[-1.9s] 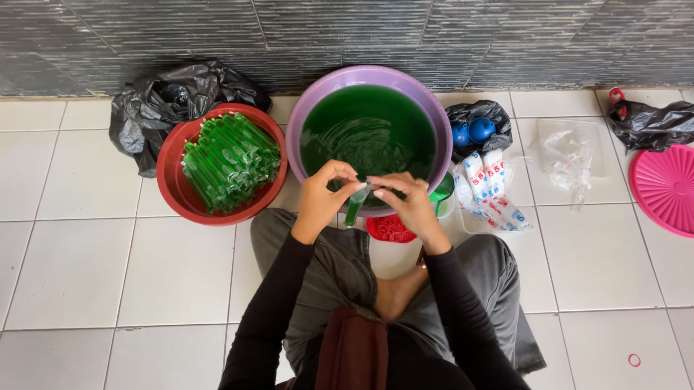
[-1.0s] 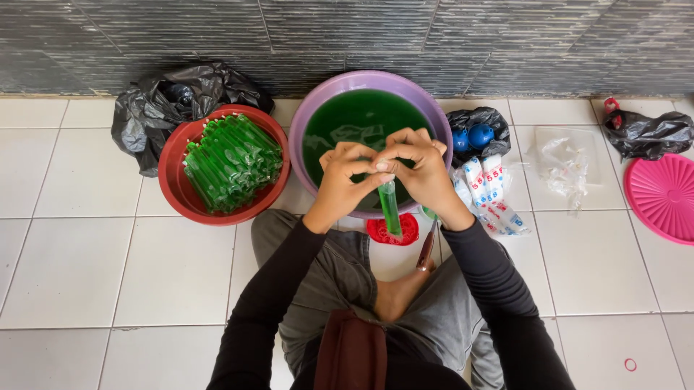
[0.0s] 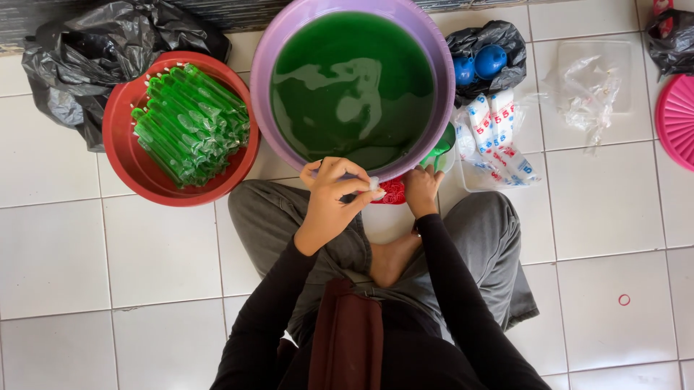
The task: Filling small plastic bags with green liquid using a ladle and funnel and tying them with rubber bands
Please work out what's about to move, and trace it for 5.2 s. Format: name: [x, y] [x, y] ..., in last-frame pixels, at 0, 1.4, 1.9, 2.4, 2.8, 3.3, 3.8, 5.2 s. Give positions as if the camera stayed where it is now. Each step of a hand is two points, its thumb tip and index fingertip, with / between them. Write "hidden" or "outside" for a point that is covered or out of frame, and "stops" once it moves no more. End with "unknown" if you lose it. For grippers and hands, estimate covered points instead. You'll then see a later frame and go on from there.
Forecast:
small plastic bag of green liquid: [374, 188] [368, 174] [417, 281] [425, 218] [393, 191] [355, 263] [384, 204] [339, 183]
red rubber band: hidden [412, 173] [414, 183] [417, 195] [419, 205] [408, 188] hidden [363, 177]
left hand: [381, 191]/[371, 199] [379, 161]/[372, 168] [446, 229]/[429, 230] [461, 194]/[443, 196] [421, 180]/[408, 187] [407, 206]/[398, 207] [383, 196]/[379, 195] [348, 168]/[349, 170]
right hand: [406, 177]/[409, 180] [534, 220]/[519, 232] [478, 156]/[466, 156] [383, 187]/[369, 197] [511, 265]/[475, 264] [434, 178]/[411, 178] [352, 213]/[361, 186] [392, 188]/[377, 170]

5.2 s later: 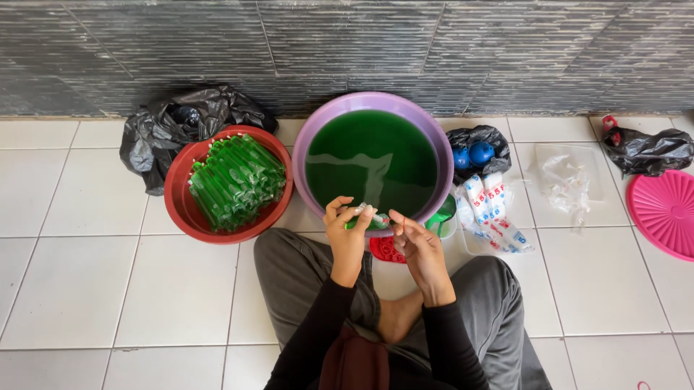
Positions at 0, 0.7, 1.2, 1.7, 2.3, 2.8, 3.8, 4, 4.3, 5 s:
small plastic bag of green liquid: [363, 221] [388, 224] [396, 247] [385, 241] [380, 220] [394, 238] [340, 225] [292, 210] [237, 197] [221, 189]
red rubber band: [383, 219] hidden hidden hidden [395, 215] [391, 219] [323, 203] [272, 190] [217, 173] hidden
left hand: [372, 208]/[372, 211] [393, 220]/[387, 224] [399, 232]/[397, 221] [384, 219]/[389, 222] [388, 226]/[395, 234] [386, 220]/[377, 210] [321, 206]/[308, 202] [310, 214]/[291, 208] [246, 200]/[230, 201] [228, 203]/[226, 193]
right hand: [406, 230]/[393, 216] [387, 232]/[390, 235] [392, 224]/[385, 223] [391, 231]/[383, 222] [394, 215]/[406, 192] [392, 217]/[396, 194] [346, 252]/[344, 230] [309, 242]/[309, 221] [255, 222]/[252, 201] [228, 199]/[222, 189]

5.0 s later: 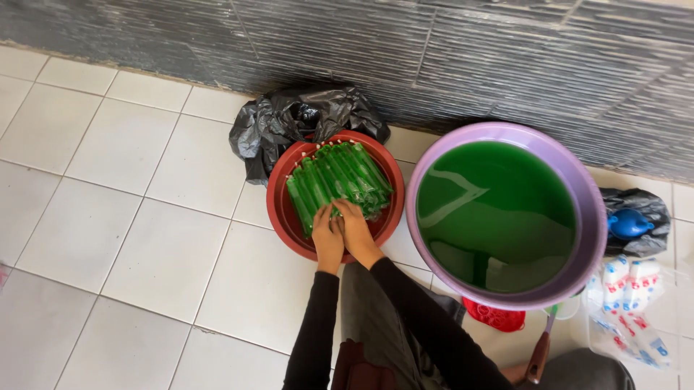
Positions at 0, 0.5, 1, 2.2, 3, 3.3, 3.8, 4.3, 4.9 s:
empty clear narrow plastic bag: hidden hidden hidden hidden [570, 345] [557, 353] [433, 365] [440, 365] [485, 366]
green plastic funnel: [580, 289] [580, 289] [580, 289] [580, 289] [580, 289] [580, 289] [580, 289] [573, 292] [565, 295]
left hand: [333, 218]/[332, 205] [445, 273]/[454, 254] [572, 322]/[586, 316] [593, 319]/[596, 320] [591, 319]/[582, 321] [582, 316]/[579, 327] [473, 326]/[469, 332] [484, 328]/[481, 327] [524, 331]/[520, 330]
right hand: [335, 215]/[332, 203] [447, 275]/[453, 253] [567, 321]/[576, 314] [613, 311]/[614, 316] [563, 372]/[569, 380] [542, 370]/[545, 372] [522, 328]/[521, 328] [541, 280]/[539, 276] [568, 306]/[568, 305]

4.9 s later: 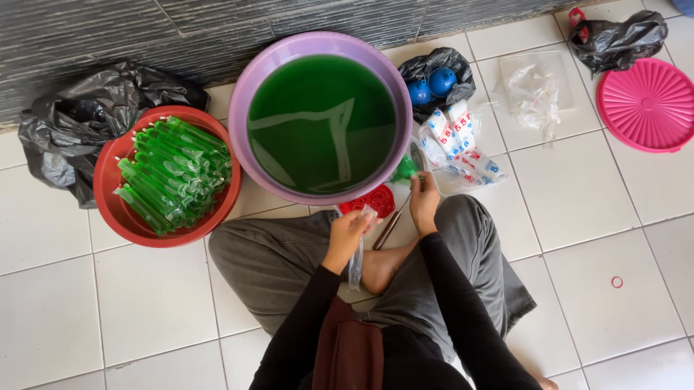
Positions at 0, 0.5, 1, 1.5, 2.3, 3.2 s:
empty clear narrow plastic bag: [356, 260] [359, 263] [341, 277] [337, 253] [331, 220] [326, 225]
green plastic funnel: [404, 169] [395, 185] [374, 197] [324, 213] [319, 187] [333, 188]
metal ladle with brown handle: [398, 214] [398, 214] [398, 214] [398, 214] [411, 161] [328, 87]
left hand: [373, 215]/[374, 216] [373, 208]/[378, 207] [370, 217]/[369, 205] [326, 225]/[310, 206] [317, 202]/[309, 180] [322, 191]/[326, 182]
right hand: [414, 177]/[415, 177] [409, 204]/[408, 204] [390, 210]/[389, 212] [388, 204]/[396, 202] [408, 202]/[416, 186] [336, 85]/[316, 81]

